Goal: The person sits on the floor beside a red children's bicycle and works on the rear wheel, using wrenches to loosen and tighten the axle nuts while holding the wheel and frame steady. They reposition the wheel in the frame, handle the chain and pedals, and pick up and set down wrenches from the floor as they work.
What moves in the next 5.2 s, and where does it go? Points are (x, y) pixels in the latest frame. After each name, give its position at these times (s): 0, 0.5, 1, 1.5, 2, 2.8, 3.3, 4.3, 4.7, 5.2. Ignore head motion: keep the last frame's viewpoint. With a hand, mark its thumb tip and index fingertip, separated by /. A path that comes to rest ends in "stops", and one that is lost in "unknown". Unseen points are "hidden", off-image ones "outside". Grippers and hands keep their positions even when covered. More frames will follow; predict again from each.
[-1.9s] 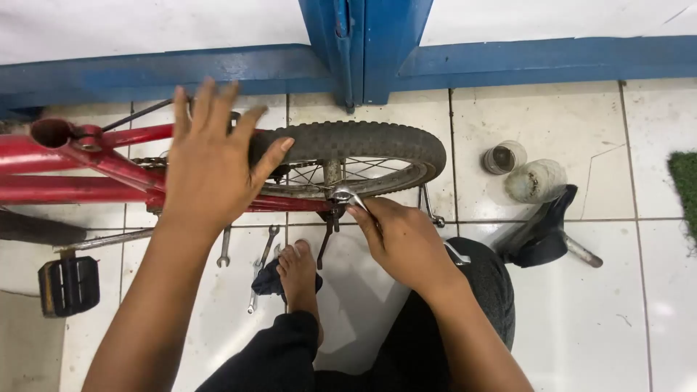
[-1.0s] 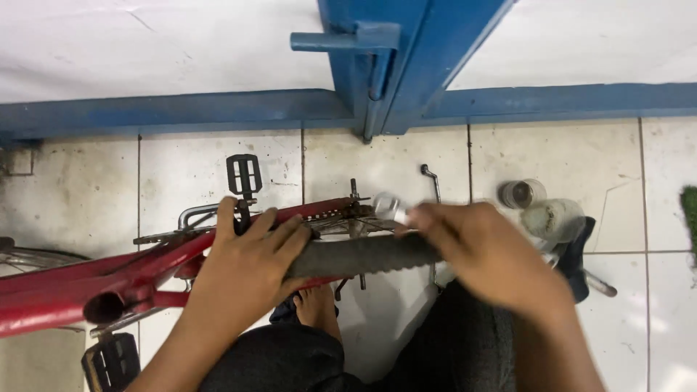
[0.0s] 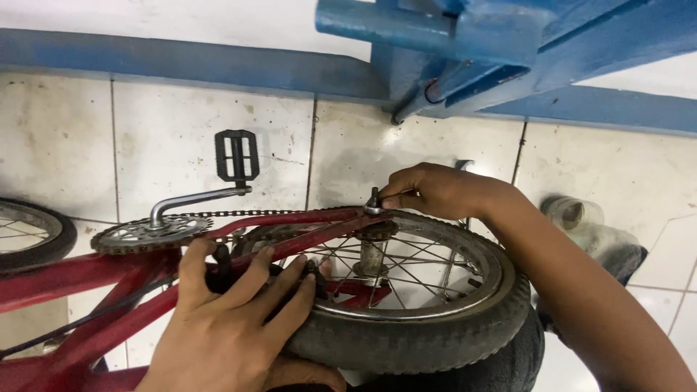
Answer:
red children's bicycle: (180, 289) (180, 285) (190, 296) (196, 292) (205, 285) (213, 262) (211, 271) (211, 261) (213, 264) (216, 269)
silver offset ring wrench: (425, 187) (448, 201) (480, 173) (494, 255) (478, 246) (470, 235) (428, 170) (417, 184) (446, 193) (470, 188)
left hand: (296, 325)/(308, 277) (342, 373)/(325, 272) (323, 364)/(332, 280) (312, 333)/(326, 289) (330, 336)/(363, 286) (375, 313)/(385, 287) (371, 330)/(386, 295) (373, 326)/(384, 300) (369, 325)/(386, 291) (371, 329)/(388, 296)
right hand: (389, 207)/(383, 207) (379, 205)/(382, 208) (413, 154)/(412, 148) (424, 277)/(421, 273) (420, 254)/(418, 240) (420, 250)/(413, 234) (386, 184)/(386, 183) (382, 206)/(388, 207) (378, 207)/(386, 210) (387, 177)/(386, 184)

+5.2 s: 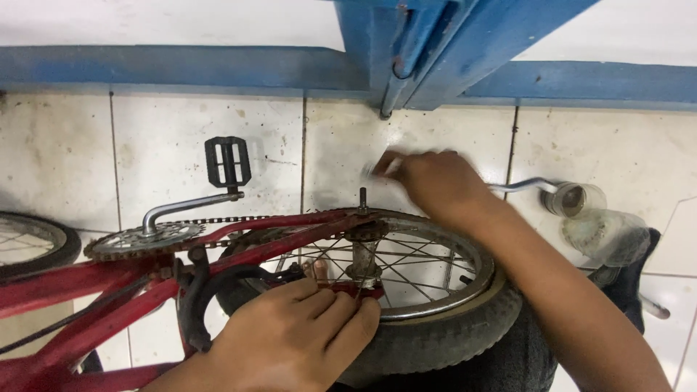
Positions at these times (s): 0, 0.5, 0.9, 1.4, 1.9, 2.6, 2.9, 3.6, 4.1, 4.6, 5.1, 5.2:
red children's bicycle: (194, 278) (193, 277) (191, 279) (193, 273) (194, 270) (197, 269) (199, 264) (197, 272) (200, 270) (199, 274) (195, 271) (193, 270)
silver offset ring wrench: (463, 183) (454, 209) (432, 191) (413, 185) (463, 196) (428, 185) (457, 192) (422, 185) (421, 184) (417, 184) (429, 187) (433, 188)
left hand: (356, 333)/(373, 298) (353, 313)/(365, 291) (356, 325)/(370, 297) (357, 319)/(369, 292) (360, 319)/(371, 296) (359, 308)/(372, 285) (361, 308)/(374, 282) (365, 317)/(375, 294) (360, 312)/(374, 285) (364, 314)/(374, 291) (361, 312)/(371, 288) (363, 302)/(369, 283)
right hand: (377, 176)/(378, 183) (376, 196)/(383, 186) (371, 197)/(375, 202) (372, 200)/(378, 206) (392, 206)/(389, 194) (372, 197)/(382, 203) (367, 200)/(384, 197) (373, 194)/(380, 202) (372, 195)/(381, 203) (372, 196)/(382, 205) (370, 202)/(378, 202) (370, 200)/(377, 200)

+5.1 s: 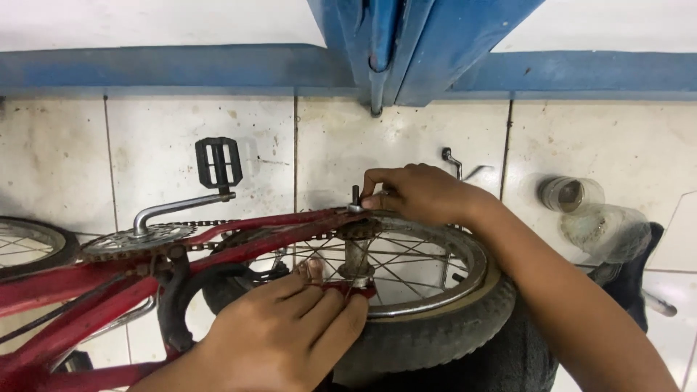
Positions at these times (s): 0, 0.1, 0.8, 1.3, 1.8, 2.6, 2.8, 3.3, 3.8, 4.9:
red children's bicycle: (176, 275) (174, 275) (164, 377) outside outside outside outside outside outside outside
silver offset ring wrench: (425, 189) (429, 190) (578, 338) (422, 385) (369, 338) (370, 319) (369, 318) (367, 308) (412, 303) (421, 321)
left hand: (348, 318)/(358, 293) (350, 308)/(356, 288) (360, 362)/(360, 324) (364, 339)/(352, 310) (357, 356)/(359, 366) (299, 326)/(298, 345) (298, 329)/(298, 340) (298, 327)/(293, 344) (300, 329)/(295, 338) (316, 331)/(296, 361)
right hand: (364, 205)/(374, 205) (364, 203)/(373, 203) (471, 313)/(478, 285) (376, 370)/(384, 357) (349, 339)/(356, 327) (357, 315)/(355, 298) (357, 319)/(348, 292) (360, 309)/(357, 308) (376, 306)/(397, 296) (383, 320)/(405, 319)

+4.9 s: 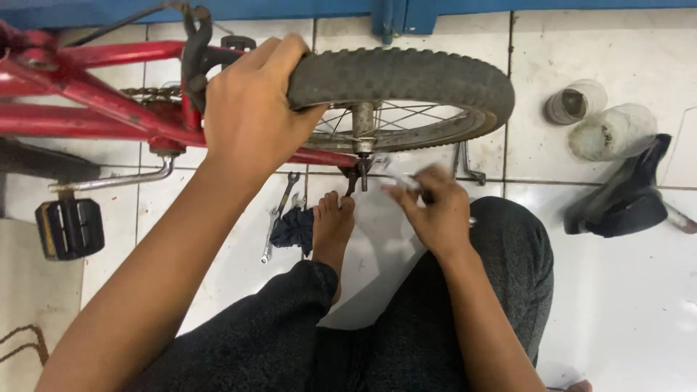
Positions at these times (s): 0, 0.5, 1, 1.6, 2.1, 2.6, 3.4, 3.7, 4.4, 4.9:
silver offset ring wrench: (425, 193) (408, 157) (409, 163) (412, 147) (410, 173) (432, 215) (446, 160) (417, 192) (436, 156) (436, 157)
left hand: (319, 93)/(300, 66) (309, 97)/(299, 54) (317, 91)/(297, 58) (309, 92)/(297, 65) (304, 92)/(293, 54) (306, 96)/(298, 49) (305, 101)/(304, 46) (305, 99)/(301, 58) (310, 92)/(305, 57) (307, 97)/(299, 51)
right hand: (386, 190)/(408, 196) (404, 160)/(391, 132) (402, 166)/(388, 143) (409, 147)/(391, 124) (396, 167)/(398, 135) (396, 206)/(405, 200) (397, 165)/(419, 158) (388, 182)/(402, 181) (436, 141)/(424, 98) (420, 144)/(420, 100)

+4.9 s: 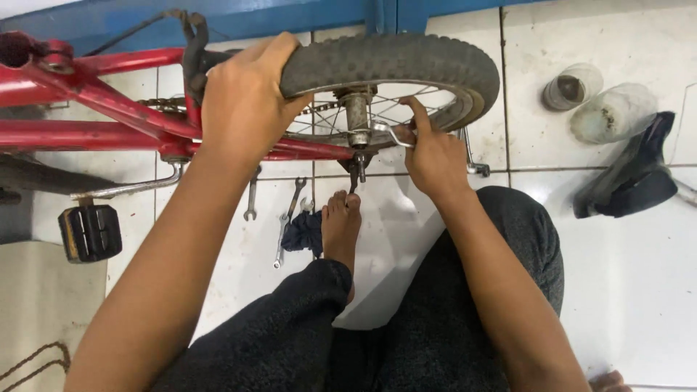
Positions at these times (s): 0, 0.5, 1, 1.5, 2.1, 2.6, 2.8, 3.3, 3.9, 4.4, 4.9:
silver offset ring wrench: (430, 151) (444, 205) (436, 188) (437, 175) (408, 181) (397, 188) (401, 190) (407, 186) (432, 180) (426, 167) (415, 188)
left hand: (302, 96)/(292, 53) (305, 92)/(291, 50) (302, 100)/(297, 35) (298, 95)/(282, 55) (298, 97)/(287, 58) (305, 97)/(296, 40) (304, 104)/(297, 54) (367, 91)/(331, 55) (366, 84)/(327, 55) (360, 87)/(329, 43) (357, 85)/(330, 43)
right hand: (414, 141)/(410, 97) (412, 197)/(407, 176) (393, 175)/(399, 172) (392, 170)/(403, 170) (387, 180)/(388, 175) (382, 181)/(380, 192) (382, 181)/(379, 185) (384, 187)/(382, 175) (388, 179)/(393, 169) (386, 169)/(389, 165) (385, 186)/(389, 180)

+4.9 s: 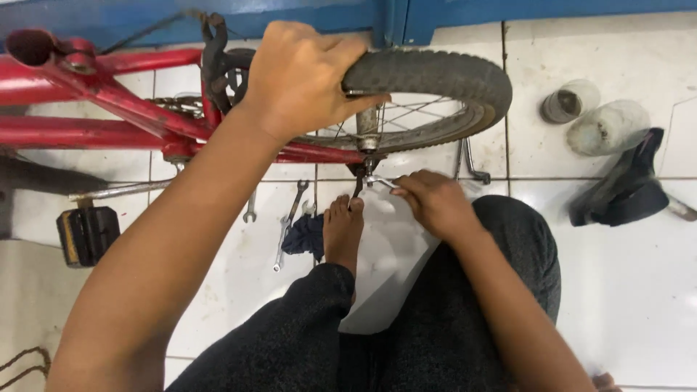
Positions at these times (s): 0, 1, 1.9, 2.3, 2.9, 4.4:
silver offset ring wrench: (425, 194) (413, 188) (448, 182) (456, 166) (441, 183) (444, 195)
right hand: (395, 191)/(399, 184) (391, 185)/(391, 185) (408, 183)/(409, 180) (412, 180)/(408, 178) (395, 180)/(398, 174) (399, 189)/(400, 186)

